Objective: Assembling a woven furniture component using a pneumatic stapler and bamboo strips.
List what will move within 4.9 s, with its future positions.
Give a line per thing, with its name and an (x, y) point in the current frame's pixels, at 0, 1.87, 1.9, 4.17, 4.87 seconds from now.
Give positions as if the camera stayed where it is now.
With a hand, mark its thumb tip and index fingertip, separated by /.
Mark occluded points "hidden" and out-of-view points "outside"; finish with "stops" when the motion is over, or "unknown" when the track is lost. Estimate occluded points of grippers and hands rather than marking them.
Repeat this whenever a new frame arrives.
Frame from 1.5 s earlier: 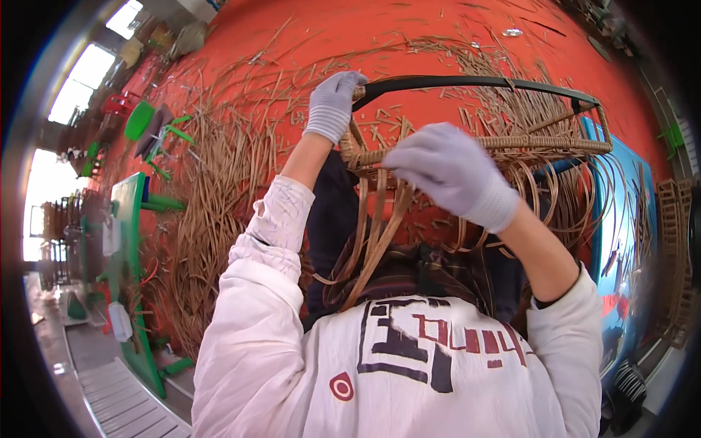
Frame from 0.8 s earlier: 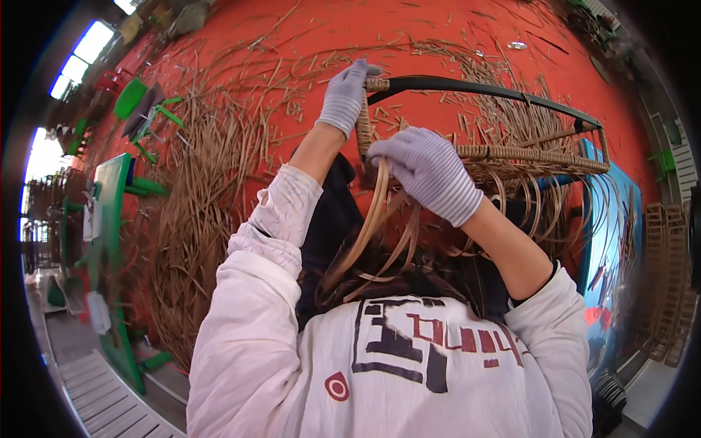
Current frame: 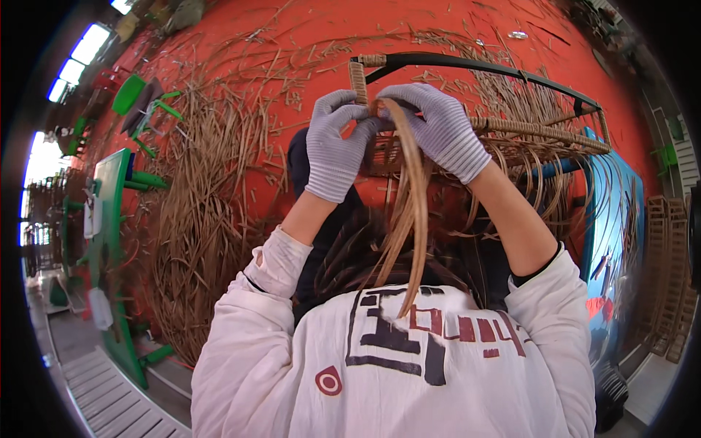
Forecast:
woven rattan panel with black metal frame: (482, 126) (479, 161) (480, 163) (432, 105) (432, 105)
long tan bamboo strip: (416, 175) (343, 89) (344, 87) (467, 156) (465, 184)
left hand: (373, 124)/(364, 110) (349, 102)/(350, 100) (352, 100)/(355, 99) (464, 159)/(465, 155) (474, 182)/(473, 178)
right hand: (389, 113)/(385, 96) (412, 194)/(410, 172) (413, 195)/(412, 173) (465, 153)/(466, 150) (458, 177)/(458, 173)

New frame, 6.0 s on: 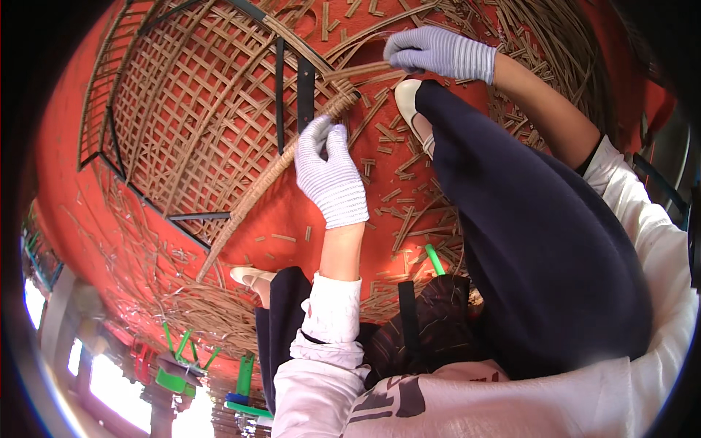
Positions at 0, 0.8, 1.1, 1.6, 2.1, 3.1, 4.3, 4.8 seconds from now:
woven rattan panel with black metal frame: (203, 115) (190, 108) (161, 103) (136, 84) (148, 83) (154, 83) (184, 75) (184, 76)
long tan bamboo strip: (378, 69) (382, 68) outside outside outside (350, 1) (366, 41) (363, 51)
left hand: (340, 127)/(325, 118) (312, 140)/(300, 130) (265, 119)/(240, 115) (237, 88)/(209, 90) (276, 71)/(246, 72) (281, 58)/(249, 59) (322, 74)/(305, 75) (316, 74)/(305, 72)
right hand: (388, 64)/(392, 63) (386, 81)/(383, 89) outside outside outside/(349, 0) (338, 4)/outside (356, 44)/(363, 38) (361, 48)/(370, 46)

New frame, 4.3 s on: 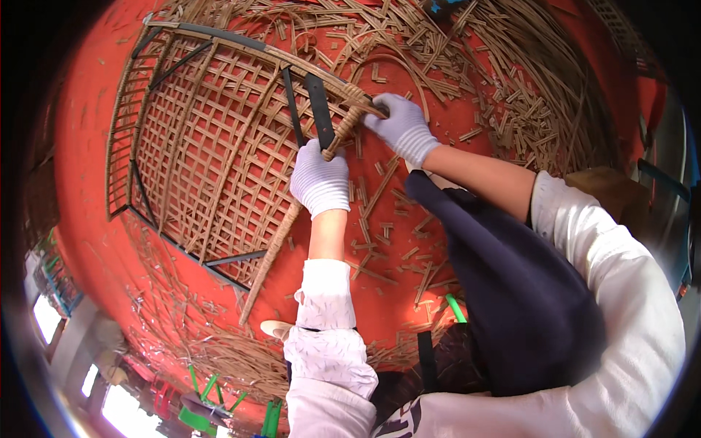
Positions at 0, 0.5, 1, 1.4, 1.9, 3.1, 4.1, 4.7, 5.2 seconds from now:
long tan bamboo strip: (375, 109) (374, 120) (391, 106) (373, 101) (393, 87) (394, 88) (382, 91) (383, 99) (390, 115)
left hand: (339, 145)/(323, 146) (333, 144)/(323, 143) (337, 144)/(325, 141) (337, 139)/(322, 137) (336, 140)/(323, 138) (337, 140)/(324, 137) (348, 149)/(337, 138) (384, 122)/(369, 122) (378, 134)/(370, 128)
right hand: (366, 113)/(372, 105) (371, 117)/(379, 114) (372, 119)/(366, 114) (352, 126)/(353, 126) (365, 101)/(360, 112) (368, 102)/(365, 105) (372, 101)/(367, 89) (371, 112)/(363, 111) (376, 129)/(370, 115)

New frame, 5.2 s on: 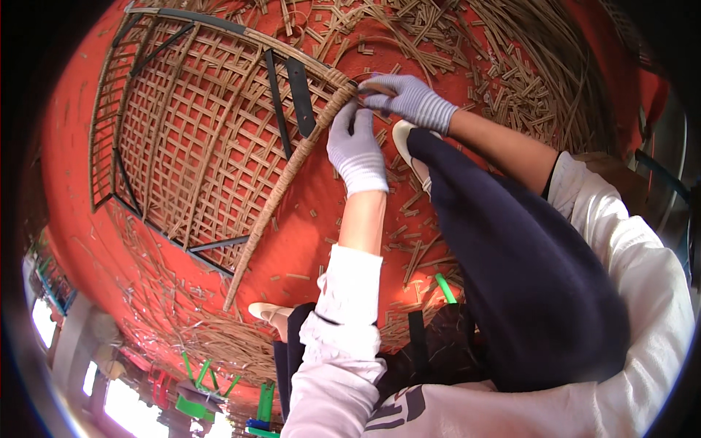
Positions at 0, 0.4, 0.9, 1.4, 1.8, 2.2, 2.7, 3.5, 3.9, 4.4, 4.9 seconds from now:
long tan bamboo strip: (378, 88) (386, 80) (386, 82) (378, 85) (382, 78) (392, 79) (374, 112) (364, 78) (371, 80) (366, 81) (374, 77)
left hand: (365, 107)/(357, 101) (372, 127)/(352, 113) (368, 110)/(356, 101) (357, 122)/(340, 103) (338, 109)/(328, 99) (341, 110)/(330, 101) (352, 95)/(328, 92) stops
right hand: (363, 102)/(357, 87) (363, 91)/(359, 86) (366, 94)/(361, 90) (356, 98)/(356, 92) (354, 95)/(356, 98) (364, 103)/(356, 98) (371, 125)/(358, 99) (360, 51)/(368, 84) (383, 75)/(385, 65) (376, 62)/(370, 56) (377, 78)/(362, 61)

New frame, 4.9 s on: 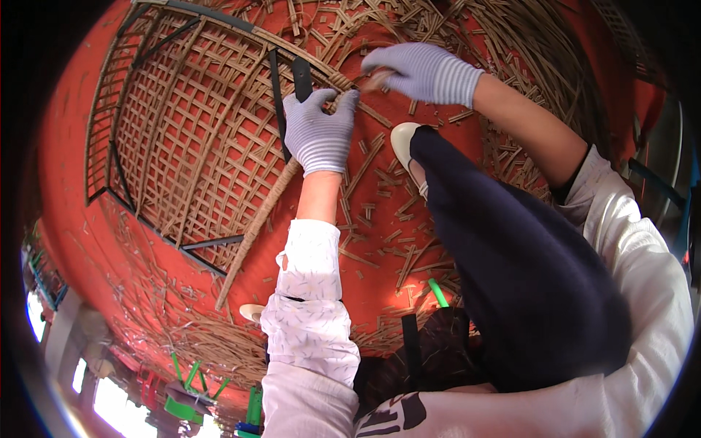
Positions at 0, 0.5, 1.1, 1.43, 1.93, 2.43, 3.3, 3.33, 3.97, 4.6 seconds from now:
woven rattan panel with black metal frame: (195, 127) (191, 125) (193, 121) (192, 120) (196, 118) (194, 123) (194, 113) (188, 111) (119, 146) (110, 157)
long tan bamboo strip: (376, 80) (386, 49) (379, 63) (369, 58) (397, 55) (400, 64) (405, 36) (403, 29) hidden outside
left hand: (355, 94)/(333, 95) (354, 96)/(331, 97) (347, 104)/(326, 105) (350, 108)/(327, 109) (349, 107)/(326, 108) (340, 107)/(321, 106) (305, 81)/(289, 80) (293, 74)/(280, 76) unknown
right hand: (378, 81)/(365, 63) (446, 29)/(448, 47) (354, 70)/(356, 72) (362, 52)/(364, 53) (416, 30)/(413, 38) (428, 43)/(422, 49) (443, 1)/(442, 4) outside unknown

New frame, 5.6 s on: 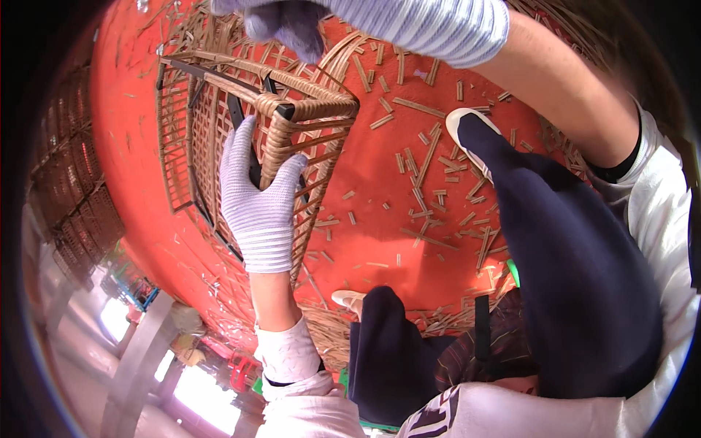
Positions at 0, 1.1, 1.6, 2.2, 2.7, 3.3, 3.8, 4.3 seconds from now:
woven rattan panel with black metal frame: (225, 153) (246, 161) (250, 157) (252, 149) (253, 151) (156, 378) outside (187, 394)
left hand: (296, 158)/(253, 123) (344, 171)/(331, 162) (334, 143)/(330, 134) (379, 115)/(364, 122) (358, 121)/(353, 128) (86, 380)/(94, 343) outside/(163, 404) unknown
right hand: (203, 4)/(227, 21) (320, 152)/(319, 143) (363, 171)/(358, 168) (358, 183)/(341, 177) (417, 108)/(414, 119) (122, 392)/(115, 320) outside outside/(126, 416)

